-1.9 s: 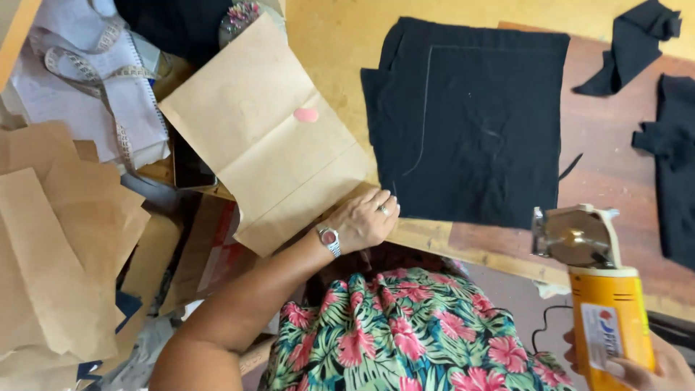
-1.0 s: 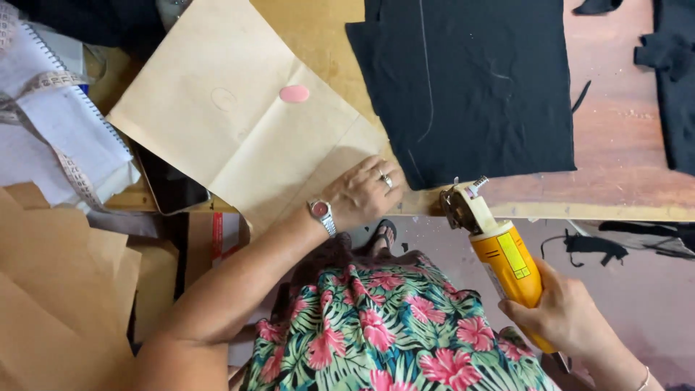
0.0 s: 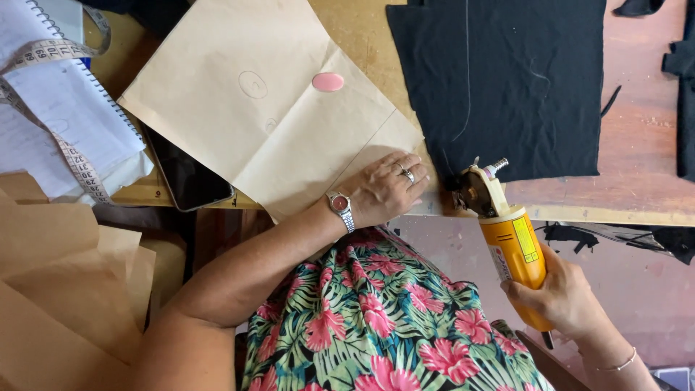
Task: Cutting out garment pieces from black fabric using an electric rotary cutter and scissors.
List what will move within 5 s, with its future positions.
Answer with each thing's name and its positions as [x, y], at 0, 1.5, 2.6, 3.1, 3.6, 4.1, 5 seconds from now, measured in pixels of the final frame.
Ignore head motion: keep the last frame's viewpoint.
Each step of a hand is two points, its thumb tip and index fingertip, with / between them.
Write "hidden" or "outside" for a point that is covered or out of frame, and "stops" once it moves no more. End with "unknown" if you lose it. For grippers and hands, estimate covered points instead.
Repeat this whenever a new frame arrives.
yellow electric rotary cutter: [510, 241] [505, 232] [505, 240] [501, 227] [493, 209] [505, 184] [596, 298]
chalk-marked black fabric panel: [505, 81] [500, 77] [505, 80] [500, 80] [497, 80] [503, 74] [533, 75]
left hand: [424, 185]/[427, 177] [427, 189]/[428, 184] [432, 178]/[432, 184] [424, 182]/[431, 189] [424, 188]/[434, 188] [425, 193]/[432, 196] [472, 126]/[481, 127]
right hand: [503, 284]/[513, 259] [498, 277]/[508, 248] [498, 286]/[509, 258] [493, 273]/[502, 244] [486, 256]/[498, 230] [503, 235]/[505, 210] [578, 328]/[580, 316]

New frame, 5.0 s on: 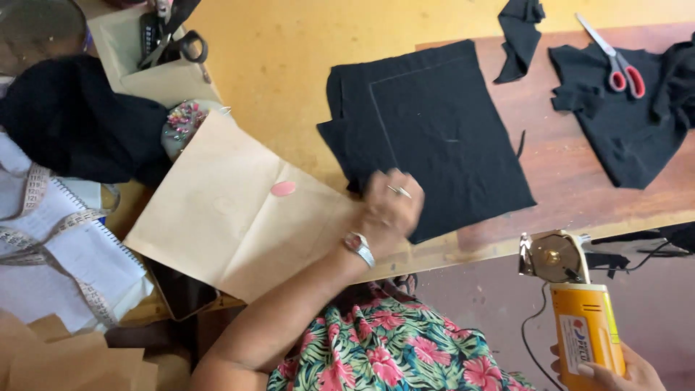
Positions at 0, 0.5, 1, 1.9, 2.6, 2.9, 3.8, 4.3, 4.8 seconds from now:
yellow electric rotary cutter: [580, 315] [624, 295] [667, 276] [543, 312] [515, 268] [518, 267] [549, 262] [542, 234] [523, 206]
chalk-marked black fabric panel: [434, 141] [426, 130] [492, 135] [475, 137] [425, 142] [429, 142] [474, 134] [471, 136] [467, 131]
left hand: [402, 189]/[410, 188] [500, 190]/[500, 192] [561, 209]/[566, 180] [460, 204]/[464, 215] [440, 214]/[443, 222] [442, 217]/[445, 225] [469, 222]/[473, 229] stops

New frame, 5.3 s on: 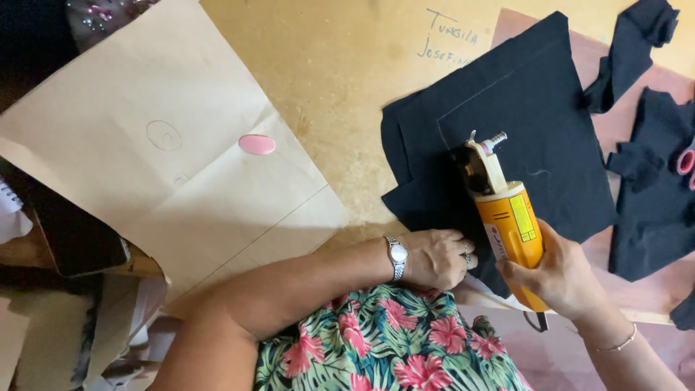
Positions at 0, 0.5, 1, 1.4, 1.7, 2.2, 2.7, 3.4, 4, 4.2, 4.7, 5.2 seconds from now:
yellow electric rotary cutter: [506, 217] [480, 135] [669, 236] outside [678, 384] [653, 381] [546, 350] [507, 308] [503, 266] [504, 251] [504, 203] [507, 143]
chalk-marked black fabric panel: [510, 152] [521, 147] [521, 161] [522, 162] [501, 163] [385, 133] [379, 134] [370, 127] stops
wide black fabric offcut: hidden hidden [340, 13] outside stops
left hand: [464, 273]/[456, 270] [457, 274]/[452, 269] [366, 51]/[366, 50] [518, 277]/[527, 271] [465, 258]/[468, 264] [409, 215]/[407, 196] [453, 213]/[445, 228] [437, 197]/[452, 167] [440, 213]/[449, 159] stops
right hand: [498, 265]/[509, 232] [471, 183]/[477, 156] [601, 264]/[588, 220] [633, 354]/[614, 329] [605, 371]/[588, 351] [585, 364]/[569, 338] [507, 365]/[512, 332] [477, 340]/[497, 319] [482, 304]/[501, 284] [484, 291]/[500, 274] [489, 243]/[505, 229] [491, 189]/[508, 177]

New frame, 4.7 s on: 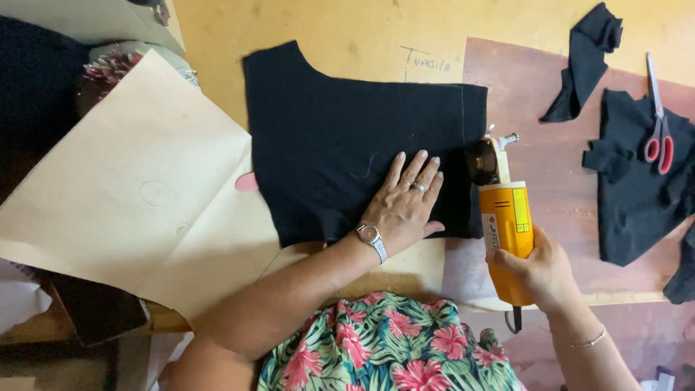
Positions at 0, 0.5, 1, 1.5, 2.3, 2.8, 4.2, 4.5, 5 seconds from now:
yellow electric rotary cutter: [504, 217] [502, 169] [532, 109] [576, 203] [556, 199] [557, 191] [574, 191] stops
chalk-marked black fabric panel: [364, 157] [364, 157] [366, 158] [372, 162] [382, 170] stops
wide black fabric offcut: outside outside outside outside outside outside outside outside [639, 340]
narrow black fabric strip: hidden hidden [475, 166] [475, 166] outside outside outside outside [624, 327]
twisted black fabric scrap: [586, 61] [586, 61] [586, 61] [586, 61] [586, 61] [586, 61] [473, 312] [485, 379] [603, 309]
left hand: [442, 226]/[443, 174] [443, 225]/[443, 174] [445, 226]/[443, 176] [461, 213]/[448, 173] outside outside outside outside outside
right hand: [492, 250]/[504, 234] [487, 200]/[500, 186] [532, 143]/[510, 120] [577, 226]/[542, 202] [551, 215]/[546, 204] [542, 212]/[549, 199] [506, 388]/[499, 377] [492, 388]/[499, 376] [648, 329]/[664, 325]

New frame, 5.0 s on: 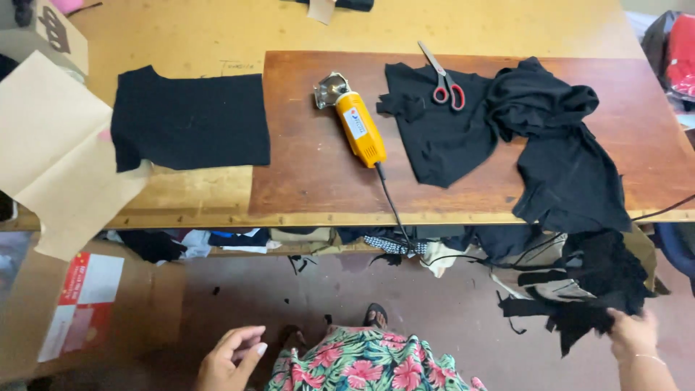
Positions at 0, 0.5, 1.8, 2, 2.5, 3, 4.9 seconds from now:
yellow electric rotary cutter: [355, 122] [355, 122] [355, 122] [355, 122] [347, 116] [435, 145] hidden
chalk-marked black fabric panel: [192, 121] [192, 121] [194, 95] [191, 74] [181, 37] stops
red-handled scissors: [443, 79] [443, 79] [443, 79] [443, 79] [443, 79] [443, 79] [275, 119]
large black fabric remnant: [521, 130] [521, 130] [521, 130] [521, 130] [521, 130] [521, 130] [418, 150]
left hand: [261, 348]/[264, 333] [315, 349]/[316, 338] [245, 78]/[240, 50] [202, 26]/[166, 17] [285, 75]/[290, 61] [369, 172]/[370, 166] [283, 114]/[278, 108]
right hand: [607, 308]/[625, 301] [454, 281]/[443, 285] [510, 241]/[512, 234] [448, 236]/[457, 225] [340, 151]/[370, 114] [447, 163]/[433, 166] [489, 117]/[486, 103]

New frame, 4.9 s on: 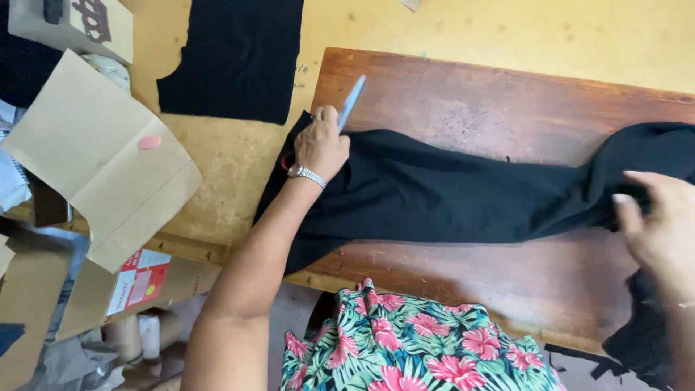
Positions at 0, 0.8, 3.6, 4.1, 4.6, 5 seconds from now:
red-handled scissors: [331, 128] [232, 68] [174, 177] [222, 202] [226, 226] [380, 245]
large black fabric remnant: [500, 201] [483, 204] [422, 163] [430, 181] stops
left hand: [339, 134]/[333, 128] [254, 62]/[238, 56] [190, 150]/[180, 113] [246, 190]/[233, 172] [264, 199]/[249, 175] [379, 214]/[416, 223]
right hand: [621, 198]/[626, 176] [556, 251]/[561, 249] unknown

